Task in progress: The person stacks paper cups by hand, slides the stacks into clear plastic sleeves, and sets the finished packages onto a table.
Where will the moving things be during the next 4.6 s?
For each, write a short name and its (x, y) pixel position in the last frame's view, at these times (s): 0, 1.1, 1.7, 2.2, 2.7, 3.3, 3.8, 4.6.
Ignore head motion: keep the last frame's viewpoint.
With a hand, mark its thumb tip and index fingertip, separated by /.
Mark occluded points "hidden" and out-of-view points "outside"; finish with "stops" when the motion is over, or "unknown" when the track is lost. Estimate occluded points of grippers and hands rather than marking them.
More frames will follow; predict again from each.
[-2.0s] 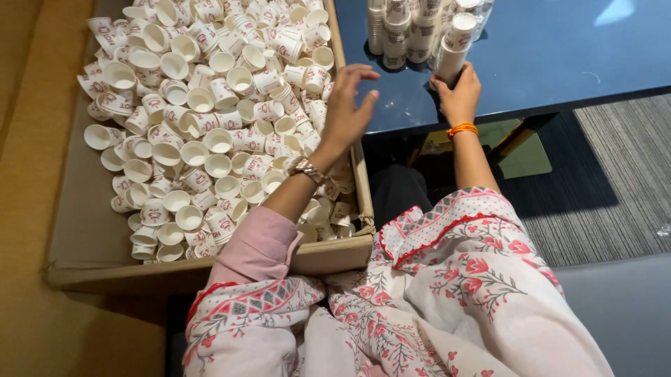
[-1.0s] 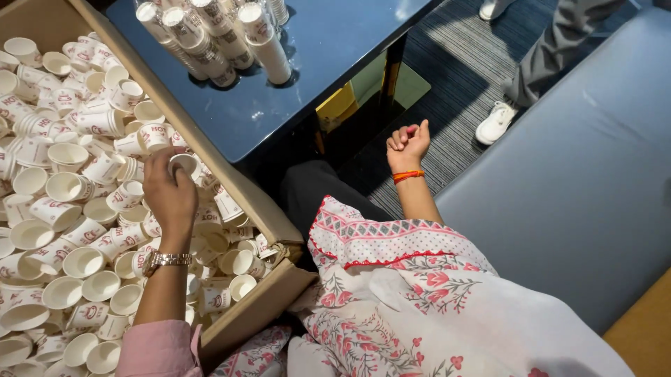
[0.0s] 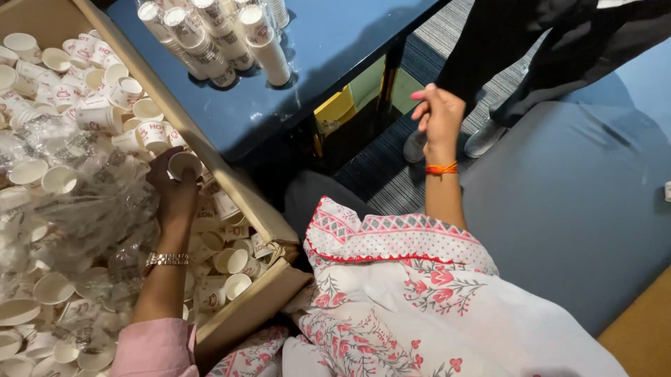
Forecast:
stack of paper cups: (185, 169) (209, 158) (242, 104) (227, 103) stops
few nested paper cups: hidden hidden hidden (226, 201) (202, 195) (191, 183) (242, 96) (214, 97)
white paper cup with red print: hidden hidden hidden hidden hidden (145, 181) (139, 171) (194, 166)
white paper cup with red print: hidden hidden hidden hidden hidden (166, 213) (174, 196) hidden
left hand: (189, 173)/(179, 153) (186, 155)/(218, 156) (173, 154)/(165, 140) (235, 226)/(217, 176) (226, 214)/(202, 181) (155, 183)/(169, 159) (141, 163)/(164, 146) (215, 173)/(197, 140)
right hand: (430, 84)/(413, 96) (219, 173)/(207, 141) (234, 115)/(239, 81) (249, 122)/(256, 97) (206, 185)/(201, 174) (188, 203)/(165, 165) (233, 108)/(247, 71) (203, 141)/(192, 131)

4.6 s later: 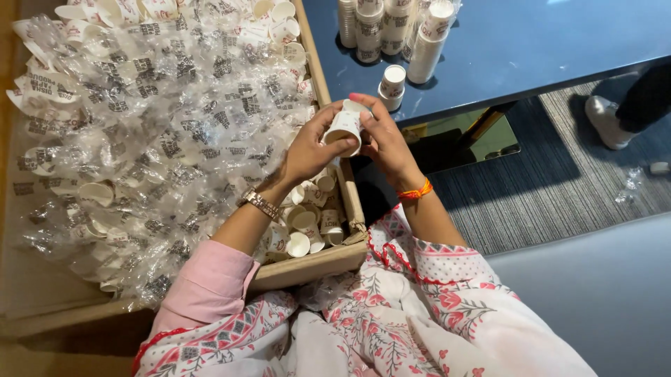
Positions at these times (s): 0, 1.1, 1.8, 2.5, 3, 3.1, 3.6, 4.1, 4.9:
pile of clear plastic sleeves: (157, 147) (157, 147) (157, 147) (157, 147) (157, 147) (157, 147) (157, 147) (157, 147) (131, 166)
white paper cup with red print: (344, 128) (398, 77) (399, 75) hidden hidden hidden hidden hidden hidden
white paper cup with red print: hidden (331, 122) (344, 123) (404, 59) (391, 72) (389, 71) hidden hidden hidden
white paper cup with red print: hidden (328, 157) (317, 145) (306, 133) (313, 118) (312, 116) (382, 67) (394, 58) (383, 67)
left hand: (354, 143)/(351, 107) (322, 106)/(342, 119) (358, 133)/(344, 106) (289, 86)/(314, 99) (306, 91)/(315, 97) (306, 92)/(311, 86) (340, 110)/(317, 77) (304, 182)/(291, 144) (247, 135)/(261, 102)
right hand: (365, 112)/(351, 98) (379, 106)/(379, 92) (356, 131)/(348, 104) (395, 68)/(410, 46) (385, 85)/(395, 60) (372, 99)/(383, 70) (374, 77)/(391, 57) (385, 69)/(401, 46) (325, 127)/(319, 115)

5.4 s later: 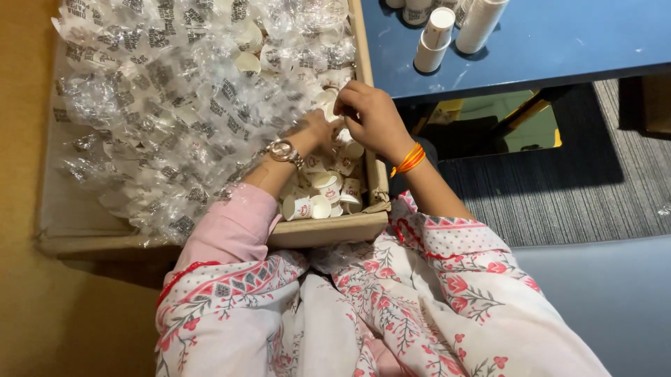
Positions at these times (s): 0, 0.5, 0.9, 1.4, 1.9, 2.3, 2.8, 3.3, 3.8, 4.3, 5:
pile of clear plastic sleeves: (173, 99) (173, 99) (173, 99) (173, 99) (173, 99) (174, 100) (138, 115) (140, 123) (167, 123) stops
white paper cup with red print: (329, 108) (340, 118) (344, 98) (446, 14) (449, 20) (449, 20) hidden hidden hidden hidden hidden
white paper cup with red print: hidden hidden hidden (340, 98) (327, 93) (444, 56) (446, 27) stops
left hand: (331, 166)/(340, 124) (328, 128)/(333, 111) (351, 111)/(358, 87) (349, 72)/(349, 71) (306, 25)/(321, 25) (281, 115)/(272, 70) (254, 89)/(227, 66) (217, 87)/(193, 76) (350, 184)/(336, 162) (343, 172)/(344, 150) (349, 79)/(353, 77)
right hand: (347, 114)/(341, 109) (349, 111)/(341, 102) (353, 110)/(344, 76) (449, 15)/outside (320, 106)/(318, 68) (429, 57)/(443, 38) (431, 30)/(449, 14) (415, 50)/(420, 39) (338, 101)/(334, 91) (339, 106)/(335, 95) (338, 120)/(354, 61)

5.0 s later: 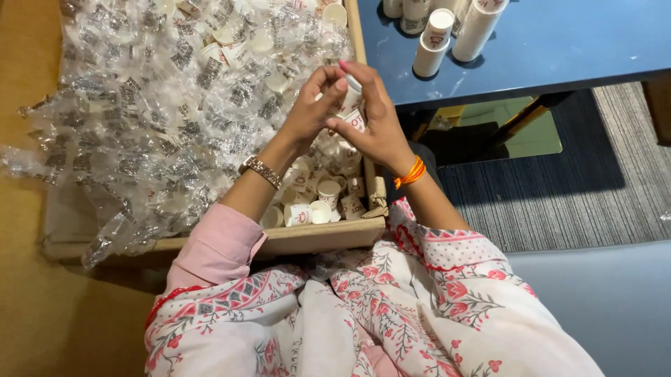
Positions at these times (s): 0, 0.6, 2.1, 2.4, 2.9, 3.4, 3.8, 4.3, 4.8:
stack of paper cups: (433, 46) (433, 46) (433, 46) (433, 46) (433, 46) (433, 46) (425, 38) (414, 44) (414, 44)
white paper cup with red print: (350, 105) (341, 103) (434, 24) (434, 24) (434, 24) hidden hidden hidden hidden
white paper cup with red print: hidden hidden (341, 123) (344, 92) outside (442, 5) (433, 18) (425, 25) (425, 25)
white paper cup with red print: hidden hidden hidden hidden hidden (339, 125) (338, 123) (335, 90) (390, 150)
left hand: (340, 82)/(345, 80) (335, 74)/(343, 78) (350, 127)/(338, 114) (343, 80)/(357, 83) (326, 132)/(329, 125) (346, 153)/(330, 127) (350, 146)/(326, 118) (354, 103)/(322, 90) (379, 167)/(374, 116)
right hand: (328, 123)/(343, 63) (330, 123)/(340, 67) (420, 58)/(427, 35) (345, 111)/(337, 76) (452, 5)/outside (428, 16)/outside (409, 64)/(450, 21) (407, 150)/(403, 135) (396, 170)/(408, 134)

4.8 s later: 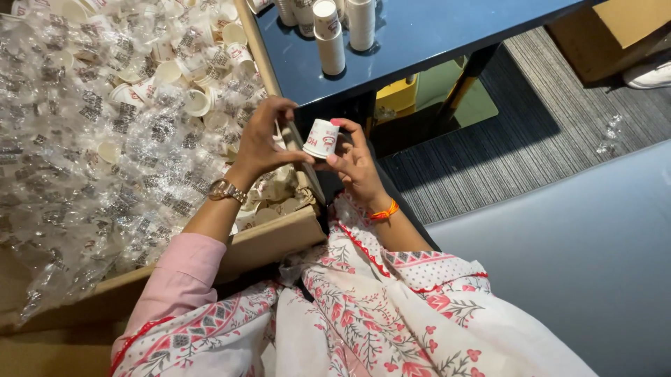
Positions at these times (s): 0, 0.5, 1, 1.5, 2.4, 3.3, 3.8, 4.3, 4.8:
stack of paper cups: (329, 41) (329, 41) (329, 41) (329, 41) (320, 46) (326, 38) (307, 20) stops
clear plastic sleeve: hidden hidden hidden hidden hidden (256, 4) (384, 101) (367, 90) outside
white paper cup with red print: (321, 139) (336, 131) (333, 1) (309, 8) hidden hidden hidden hidden hidden
left hand: (316, 157)/(298, 112) (287, 171)/(279, 146) (275, 142)/(269, 135) (271, 127)/(262, 122) (324, 15)/(314, 1) outside (337, 59)/(353, 66) (325, 41)/(336, 46) (332, 50)/(318, 2)
right hand: (330, 156)/(334, 121) (347, 149)/(346, 114) (323, 20)/outside (312, 27)/outside (313, 70)/(326, 42) (324, 73)/(339, 47) (360, 57)/(351, 31) (360, 39)/(372, 28) (356, 7)/outside

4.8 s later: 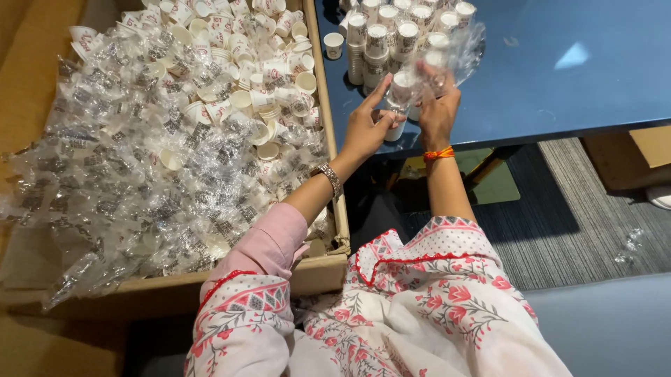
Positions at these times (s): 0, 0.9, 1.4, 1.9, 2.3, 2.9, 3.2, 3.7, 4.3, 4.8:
stack of paper cups: (397, 107) (399, 120) (470, 189) (431, 203) (435, 188) (425, 181) (423, 179) (421, 177) (420, 178) (435, 190)
clear plastic sleeve: (435, 68) (400, 113) (469, 199) (420, 217) (438, 195) (427, 187) (423, 183) (422, 177) (419, 180) (440, 194)
left hand: (391, 113)/(389, 73) (371, 163)/(372, 146) (434, 148)/(440, 141) (434, 149)/(434, 152) (427, 150)/(424, 166) (422, 152)/(412, 164) (422, 151)/(412, 160) (423, 149)/(416, 156) (424, 149)/(417, 153) (428, 159)/(421, 161)
right hand: (421, 82)/(416, 65) (407, 138)/(403, 129) (429, 173)/(430, 167) (450, 179)/(455, 174) (457, 177)/(462, 175) (454, 176)/(458, 177) (458, 175)/(461, 175) (460, 180)/(466, 172) (445, 180)/(455, 171) (455, 179)/(464, 176)

